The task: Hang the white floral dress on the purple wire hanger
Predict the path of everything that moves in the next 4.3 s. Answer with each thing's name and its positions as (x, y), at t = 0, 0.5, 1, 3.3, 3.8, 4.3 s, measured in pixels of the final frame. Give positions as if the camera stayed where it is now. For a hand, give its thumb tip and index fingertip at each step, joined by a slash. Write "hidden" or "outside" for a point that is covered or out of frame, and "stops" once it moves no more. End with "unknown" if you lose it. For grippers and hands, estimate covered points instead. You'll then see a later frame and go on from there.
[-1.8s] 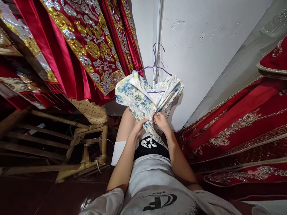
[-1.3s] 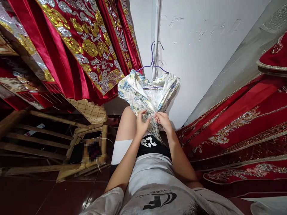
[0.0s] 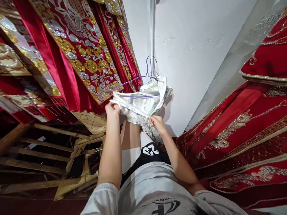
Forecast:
white floral dress: (146, 109) (159, 121) (161, 122) (154, 108) (127, 137) (149, 105)
purple wire hanger: (144, 85) (144, 85) (144, 85) (132, 82) (129, 107) (151, 82)
right hand: (149, 117)/(150, 123) (154, 109)/(148, 117) (160, 106)/(159, 107) (180, 72)/(160, 78) (154, 108)/(153, 94) (168, 93)/(171, 79)

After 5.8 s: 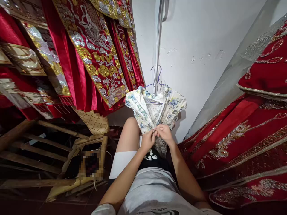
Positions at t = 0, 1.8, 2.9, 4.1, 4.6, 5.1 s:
white floral dress: (156, 115) (153, 131) (163, 124) (151, 119) (165, 115) (162, 116)
purple wire hanger: (155, 93) (155, 93) (155, 93) (163, 93) (159, 87) (158, 89)
left hand: (154, 135)/(155, 135) (151, 117)/(151, 121) (158, 125)/(150, 126) (138, 95)/(144, 90) (135, 87)/(133, 91) (129, 90)/(129, 91)
right hand: (155, 129)/(155, 130) (158, 113)/(151, 123) (162, 105)/(157, 100) (169, 106)/(167, 102) unknown

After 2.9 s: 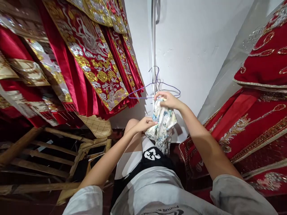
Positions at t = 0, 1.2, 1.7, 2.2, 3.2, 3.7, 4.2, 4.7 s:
white floral dress: (163, 124) (152, 120) (165, 115) (161, 116) (141, 129) (150, 109) (152, 118) (150, 118)
purple wire hanger: (155, 90) (161, 94) (157, 88) (155, 91) hidden hidden (150, 93) (150, 93)
left hand: (158, 126)/(150, 127) (137, 97)/(143, 92) (134, 89)/(132, 94) (127, 94)/(128, 94) unknown
right hand: (161, 105)/(155, 101) (168, 106)/(166, 102) unknown

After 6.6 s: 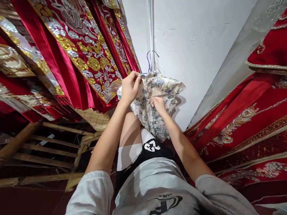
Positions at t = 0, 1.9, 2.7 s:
white floral dress: (155, 103) (156, 121) (151, 113)
left hand: (142, 78)/(143, 81) (156, 100)/(160, 99) (130, 110)/(129, 112)
right hand: (150, 96)/(152, 103) (155, 108)/(152, 108) (166, 93)/(164, 95)

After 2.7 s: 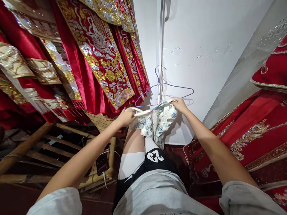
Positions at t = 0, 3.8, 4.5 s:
white floral dress: (157, 121) (157, 116) (160, 112)
left hand: (137, 117)/(136, 118) (148, 126)/(147, 123) (160, 132)/(160, 130)
right hand: (172, 103)/(170, 104) (156, 124)/(156, 130) (158, 116)/(158, 120)

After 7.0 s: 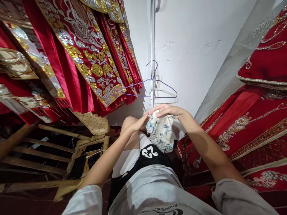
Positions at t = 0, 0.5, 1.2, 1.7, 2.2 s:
white floral dress: (161, 129) (152, 120) (149, 122) (153, 117) (153, 119)
left hand: (150, 111)/(155, 121) (145, 122)/(140, 126) (135, 126)/(134, 126) (130, 112)/(128, 111) (128, 109)/(129, 109)
right hand: (157, 117)/(151, 114) (156, 98)/(152, 91) (158, 102)/(155, 102) (172, 103)/(169, 103) (171, 104)/(169, 105)

